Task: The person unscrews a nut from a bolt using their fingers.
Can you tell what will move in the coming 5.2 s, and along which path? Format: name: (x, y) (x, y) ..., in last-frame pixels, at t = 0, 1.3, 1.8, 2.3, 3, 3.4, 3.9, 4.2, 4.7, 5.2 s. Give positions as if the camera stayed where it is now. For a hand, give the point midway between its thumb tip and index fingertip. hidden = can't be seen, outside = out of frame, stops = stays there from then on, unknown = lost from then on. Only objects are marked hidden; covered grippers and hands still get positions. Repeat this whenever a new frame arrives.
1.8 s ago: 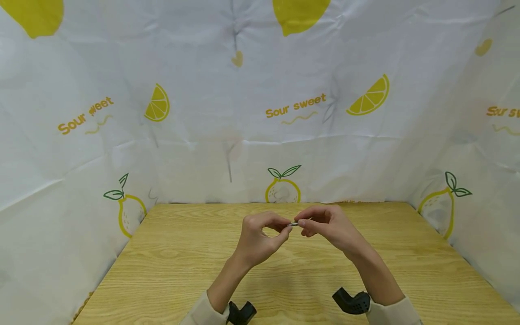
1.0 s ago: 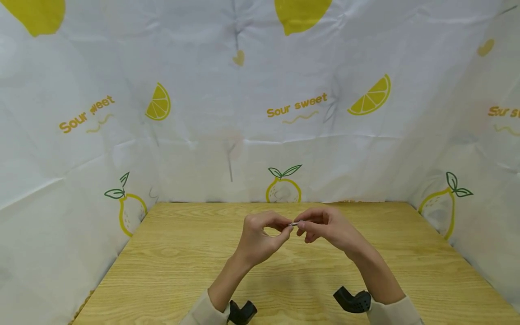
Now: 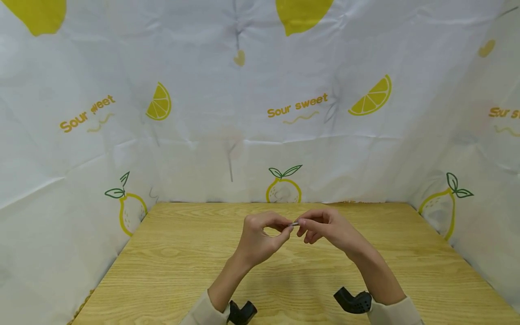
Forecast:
small silver nut: (301, 223) (305, 224) (303, 224) (303, 222) (304, 222) (303, 223) (302, 223) (305, 221) (309, 216) (313, 213)
right hand: (304, 226) (308, 229) (307, 228) (307, 222) (307, 225) (306, 223) (307, 224) (308, 224) (314, 219) (318, 216)

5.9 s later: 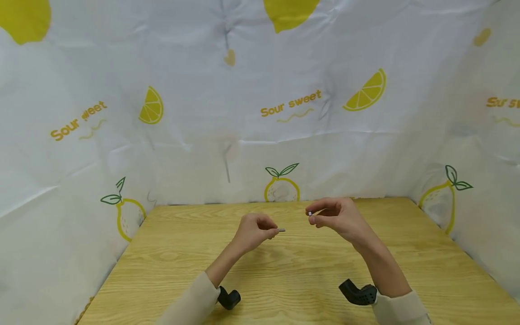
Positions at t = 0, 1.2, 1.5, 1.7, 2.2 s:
small silver bolt: (281, 230) (276, 243) stops
small silver nut: (310, 214) (305, 216) (306, 214) (301, 221) (300, 238)
left hand: (285, 232) (280, 246) stops
right hand: (314, 216) (311, 217) (311, 216) (306, 223) (307, 239)

